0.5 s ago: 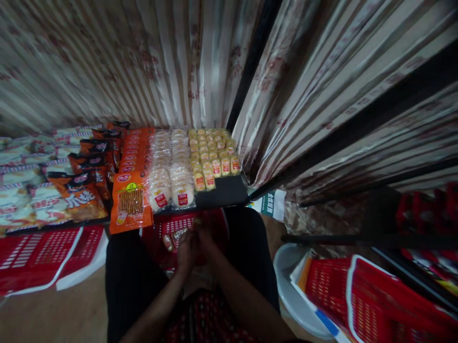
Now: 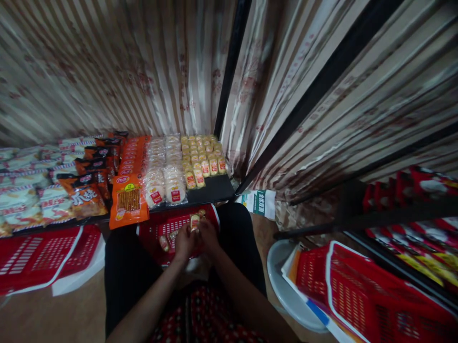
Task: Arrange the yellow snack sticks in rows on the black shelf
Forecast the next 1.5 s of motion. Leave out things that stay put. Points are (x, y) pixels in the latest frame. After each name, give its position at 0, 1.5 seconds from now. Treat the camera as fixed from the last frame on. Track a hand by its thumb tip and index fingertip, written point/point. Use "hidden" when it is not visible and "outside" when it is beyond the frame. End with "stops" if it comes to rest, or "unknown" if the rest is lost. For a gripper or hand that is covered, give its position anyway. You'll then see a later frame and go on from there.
yellow wrapped snack stick: (195, 222) (214, 179)
left hand: (193, 231)/(193, 226) (213, 192)/(212, 183)

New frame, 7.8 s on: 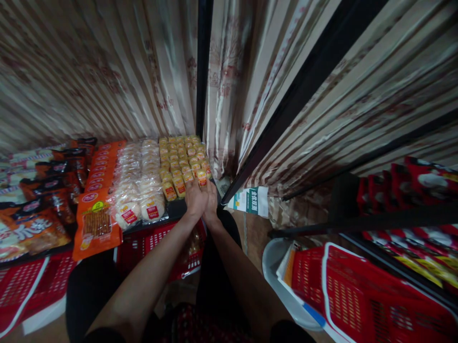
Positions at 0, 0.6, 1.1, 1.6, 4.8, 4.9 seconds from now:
left hand: (201, 187)/(199, 180) (199, 190)/(197, 178) (198, 191)/(198, 185) (199, 191)/(199, 185) (173, 229)/(175, 226) (172, 228)/(174, 227)
right hand: (202, 191)/(204, 180) (202, 190)/(203, 178) (203, 192)/(201, 179) (202, 192)/(201, 181) (178, 235)/(177, 224) (178, 235)/(177, 224)

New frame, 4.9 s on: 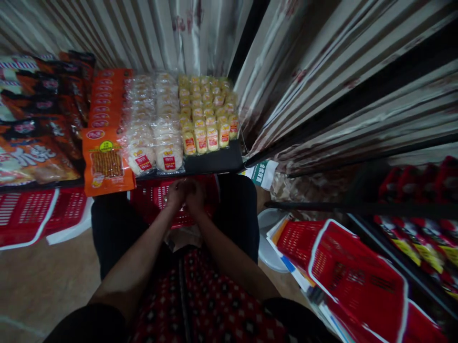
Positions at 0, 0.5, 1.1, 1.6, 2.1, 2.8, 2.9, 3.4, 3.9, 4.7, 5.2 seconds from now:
yellow wrapped snack stick: hidden (182, 192) (195, 192) (213, 174) (233, 147) (241, 131) (238, 131) (236, 131) (237, 129) stops
left hand: (185, 183)/(186, 182) (179, 182)/(179, 186) (190, 195)/(190, 194) (206, 179)/(208, 176) (223, 153)/(228, 148) (228, 149)/(233, 140) (225, 149)/(230, 140) (225, 148)/(229, 140) (225, 148)/(230, 136) (228, 148)/(232, 139) (226, 149)/(231, 141)
right hand: (190, 190)/(189, 181) (187, 193)/(185, 184) (201, 199)/(198, 188) (210, 184)/(215, 168) (230, 156)/(237, 145) (238, 139)/(247, 131) (236, 139)/(244, 132) (235, 141)/(241, 131) (233, 145)/(236, 133) (230, 147)/(235, 136) (231, 148)/(233, 135)

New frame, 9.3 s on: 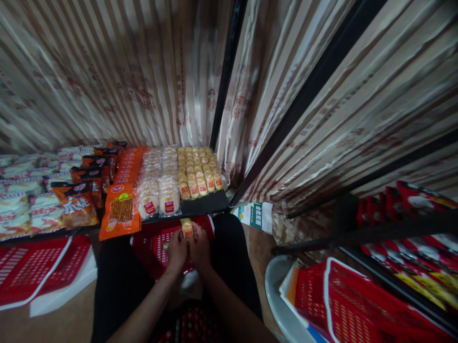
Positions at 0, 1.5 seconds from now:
yellow wrapped snack stick: (188, 229) (219, 182)
left hand: (183, 237)/(186, 230) (216, 190)/(217, 187)
right hand: (192, 234)/(191, 222) (219, 196)/(223, 186)

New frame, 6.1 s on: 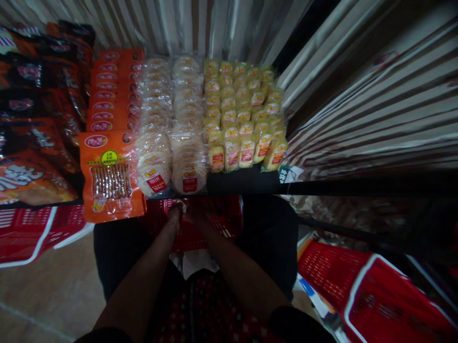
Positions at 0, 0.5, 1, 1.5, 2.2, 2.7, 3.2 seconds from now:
yellow wrapped snack stick: hidden (189, 206) (193, 218) (203, 231) (219, 222) (240, 204) (262, 176)

